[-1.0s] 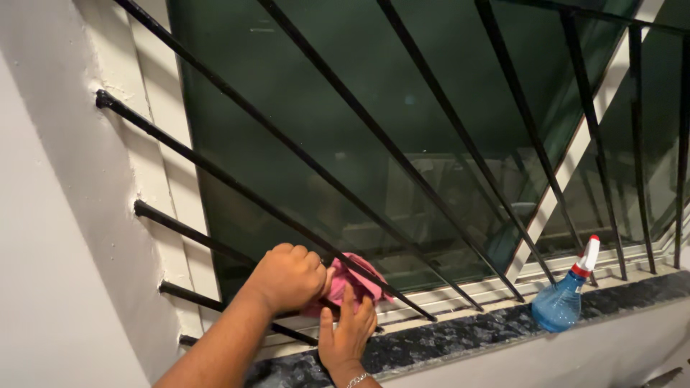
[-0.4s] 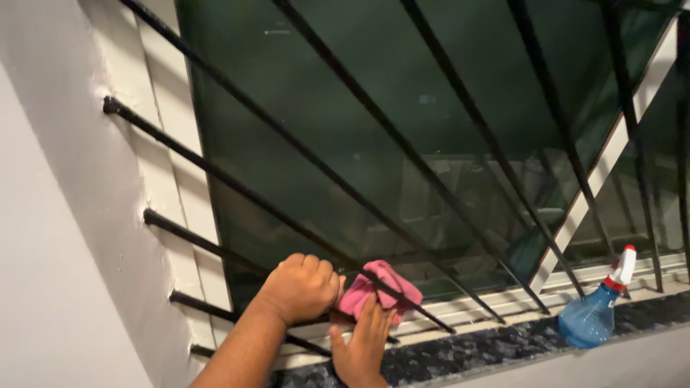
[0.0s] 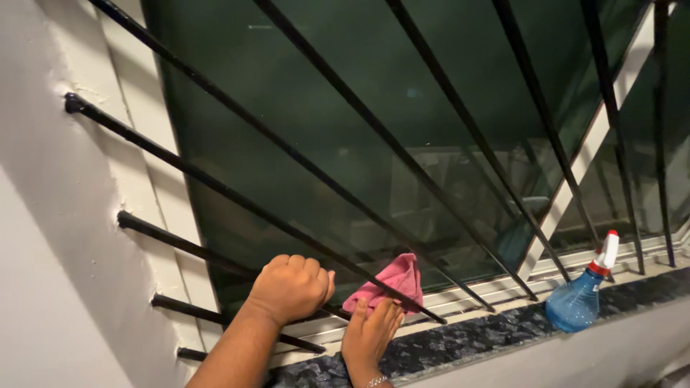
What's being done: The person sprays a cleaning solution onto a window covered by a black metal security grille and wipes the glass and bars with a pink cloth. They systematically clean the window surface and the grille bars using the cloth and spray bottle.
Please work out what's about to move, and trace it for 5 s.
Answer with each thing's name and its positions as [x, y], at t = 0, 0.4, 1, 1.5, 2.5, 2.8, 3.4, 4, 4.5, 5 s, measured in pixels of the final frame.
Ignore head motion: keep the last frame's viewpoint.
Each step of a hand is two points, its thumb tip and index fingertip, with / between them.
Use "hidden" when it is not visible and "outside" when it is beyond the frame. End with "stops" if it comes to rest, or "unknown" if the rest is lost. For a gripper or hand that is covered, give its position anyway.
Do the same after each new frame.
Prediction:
pink cloth: [390, 286] [351, 283] [351, 284] [364, 275] [382, 280] [382, 283] [412, 321] [404, 280] [361, 248] [386, 264]
right hand: [359, 300]/[389, 293] [309, 337]/[338, 290] [304, 345]/[337, 293] [317, 328]/[354, 286] [349, 303]/[384, 290] [345, 304]/[384, 293] [411, 332]/[423, 333] [398, 284]/[412, 279] [363, 252]/[380, 241] [380, 271]/[399, 259]

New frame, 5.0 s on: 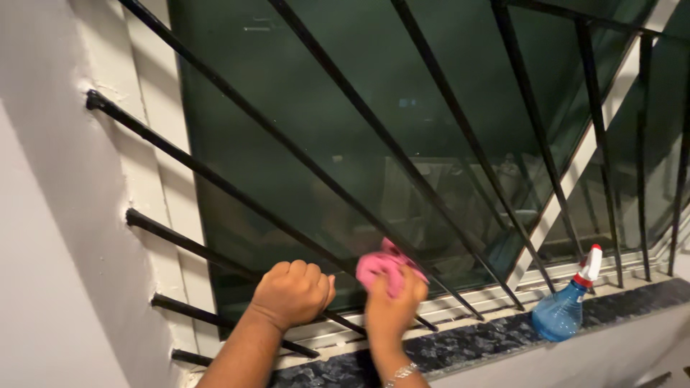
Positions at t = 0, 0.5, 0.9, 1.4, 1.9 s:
pink cloth: [387, 268] [375, 264] [408, 292] [373, 273] [399, 292]
left hand: [331, 278]/[312, 288] [330, 280]/[311, 291] [333, 277]/[315, 289] [329, 275]/[311, 290] [338, 283]/[334, 272]
right hand: [382, 275]/[400, 264] [373, 277]/[379, 266] [409, 297]/[415, 294] [377, 284]/[384, 274] [405, 305]/[410, 295]

